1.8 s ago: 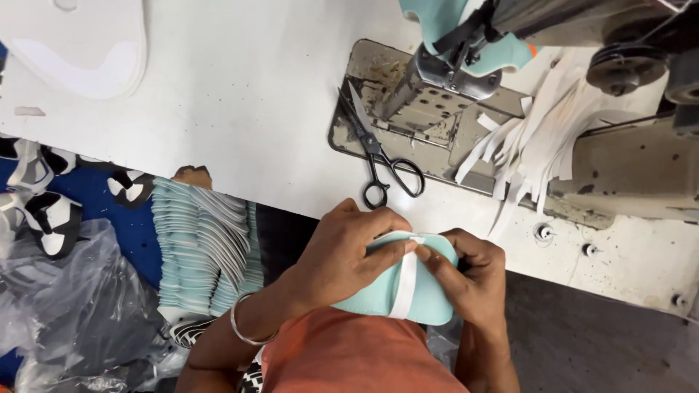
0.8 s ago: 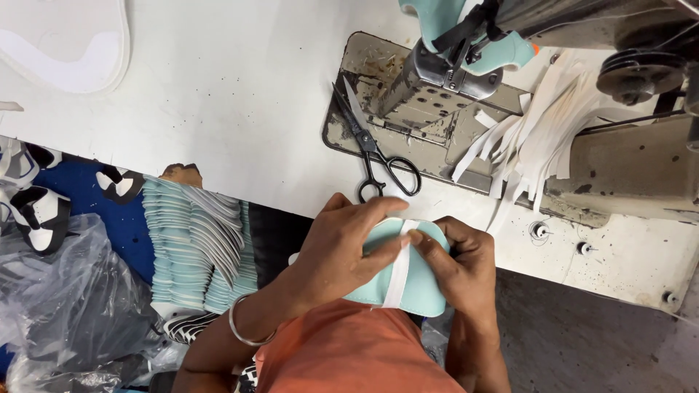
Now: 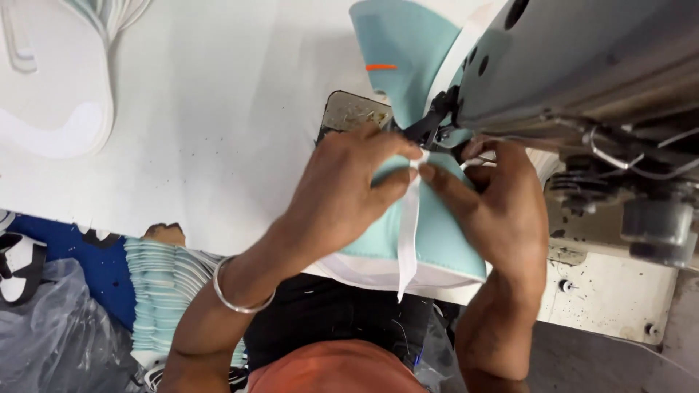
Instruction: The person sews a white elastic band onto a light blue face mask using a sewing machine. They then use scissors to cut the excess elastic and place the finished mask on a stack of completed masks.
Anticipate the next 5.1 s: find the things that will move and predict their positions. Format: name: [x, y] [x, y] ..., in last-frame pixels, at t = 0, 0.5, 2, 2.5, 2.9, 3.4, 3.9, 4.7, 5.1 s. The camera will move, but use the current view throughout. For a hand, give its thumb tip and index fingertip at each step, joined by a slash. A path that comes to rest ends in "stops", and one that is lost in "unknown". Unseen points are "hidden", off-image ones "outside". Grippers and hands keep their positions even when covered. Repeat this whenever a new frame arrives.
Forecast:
light blue fabric mask piece: [402, 224] [408, 203] [409, 187] [409, 171] [411, 171] [406, 172] [403, 197] [406, 187] [406, 188]
white elastic strip: [408, 227] [417, 211] [430, 237] [439, 224] [438, 213] [441, 223] [432, 256] [420, 208] [421, 211]
left hand: [418, 182]/[420, 157] [425, 153]/[419, 132] [425, 229]/[429, 219] [425, 219]/[430, 201] [412, 230]/[434, 212] [427, 221]/[431, 203] [413, 244]/[421, 225] [419, 130]/[443, 100] [423, 122]/[442, 101]
right hand: [434, 170]/[465, 156] [437, 147]/[460, 121] [449, 236]/[458, 157] [450, 217]/[461, 147] [457, 219]/[467, 137] [456, 205]/[465, 125] [461, 284]/[498, 244] [428, 191]/[457, 192] [429, 195]/[456, 196]

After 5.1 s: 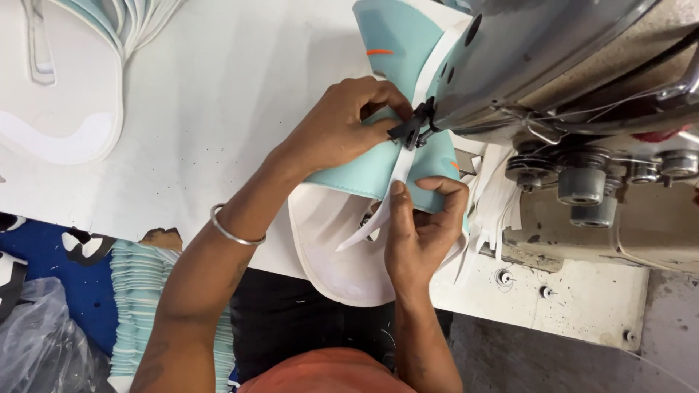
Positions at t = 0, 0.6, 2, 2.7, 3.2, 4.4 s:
light blue fabric mask piece: [380, 180] [435, 182] [443, 169] [443, 169] [442, 151] [405, 103]
white elastic strip: [391, 194] [460, 162] [423, 85] stops
light blue fabric mask piece: [410, 49] [410, 49] [288, 70] [286, 78] outside hidden
black-handled scissors: [328, 135] [328, 135] [382, 248] [368, 228] [345, 212] [345, 212]
light blue fabric mask piece: [57, 82] [57, 82] [57, 82] [57, 82] [57, 82] [78, 73]
left hand: [393, 125]/[408, 108] [395, 159]/[396, 140] [315, 146]/[309, 124] [296, 132]/[276, 103] [389, 125]/[410, 90] [115, 114]/[55, 96]
right hand: [399, 184]/[421, 185] [457, 149]/[464, 138] [370, 291]/[364, 251] [371, 255]/[358, 206] [389, 228]/[385, 206] [468, 211]/[474, 207]

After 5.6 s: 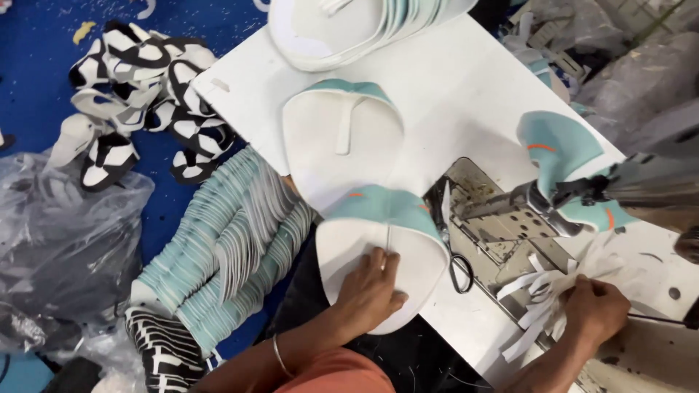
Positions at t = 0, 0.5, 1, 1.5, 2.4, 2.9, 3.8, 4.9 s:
light blue fabric mask piece: [382, 257] [370, 282] [358, 276] [412, 280] [426, 316] [439, 313] [508, 246] [545, 203]
white elastic strip: hidden hidden hidden [457, 381] [413, 337] [426, 337] [469, 278] [499, 230]
left hand: [402, 298]/[393, 259] [379, 227]/[372, 185] [366, 244]/[359, 201] [408, 267]/[419, 252] [429, 312]/[447, 268] [448, 303]/[445, 289] [497, 245]/[498, 235] [540, 187]/[537, 172]
right hand: [582, 278]/[587, 283] [579, 271]/[582, 275] [627, 314]/[623, 318] [475, 358]/[473, 357] [443, 326]/[445, 316] [453, 315]/[453, 315] [497, 261]/[495, 264] [534, 232]/[564, 246]

